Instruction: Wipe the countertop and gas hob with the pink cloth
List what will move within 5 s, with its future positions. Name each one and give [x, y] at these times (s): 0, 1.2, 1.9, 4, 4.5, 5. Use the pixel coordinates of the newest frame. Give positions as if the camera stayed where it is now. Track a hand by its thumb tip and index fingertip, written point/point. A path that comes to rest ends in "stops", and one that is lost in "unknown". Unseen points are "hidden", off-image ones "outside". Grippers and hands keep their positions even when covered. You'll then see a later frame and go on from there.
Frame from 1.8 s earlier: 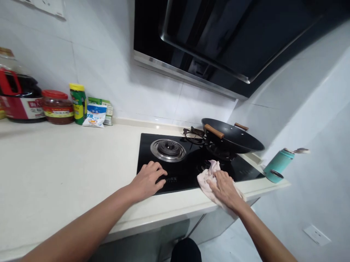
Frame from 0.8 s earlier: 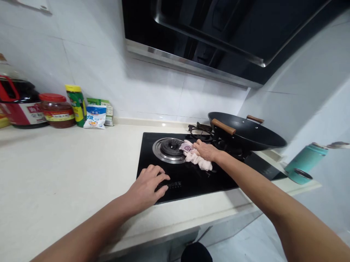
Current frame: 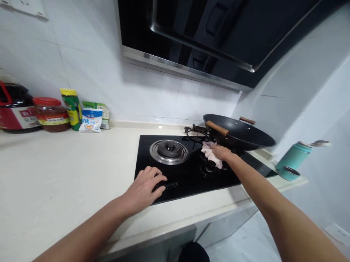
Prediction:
pink cloth: [211, 154] [215, 152] [241, 177] [305, 236] [270, 187] [220, 197]
right hand: [211, 150]/[209, 149] [221, 159]/[216, 154] [237, 177]/[236, 166] [293, 212]/[303, 207] [261, 179]/[263, 179] [211, 192]/[216, 188]

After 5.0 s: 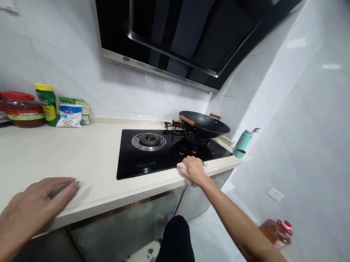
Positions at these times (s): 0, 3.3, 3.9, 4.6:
pink cloth: [187, 172] [208, 171] [134, 198] [161, 165]
right hand: [181, 168]/[185, 166] [208, 163]/[209, 161] [124, 186]/[123, 178] [166, 167]/[157, 158]

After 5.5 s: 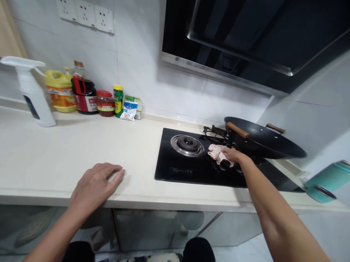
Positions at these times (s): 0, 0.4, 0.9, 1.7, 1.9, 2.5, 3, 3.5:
pink cloth: [219, 157] [196, 161] [165, 179] [186, 167] [169, 164] [172, 191] [254, 188] [194, 189]
left hand: [122, 173]/[120, 173] [119, 172]/[120, 173] [117, 172]/[119, 173] [117, 172]/[119, 173] [117, 172]/[119, 172] [116, 168]/[116, 169] [117, 169]/[117, 169] [119, 170]/[120, 169]

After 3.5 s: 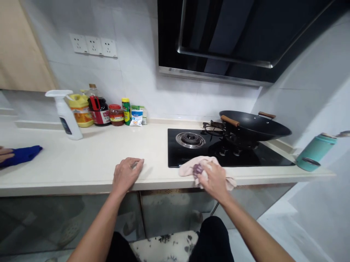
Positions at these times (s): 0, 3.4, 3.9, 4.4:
pink cloth: [200, 170] [184, 180] [235, 177] [215, 179]
right hand: [199, 174]/[199, 165] [188, 178]/[184, 173] [239, 182]/[239, 170] [226, 178]/[220, 172]

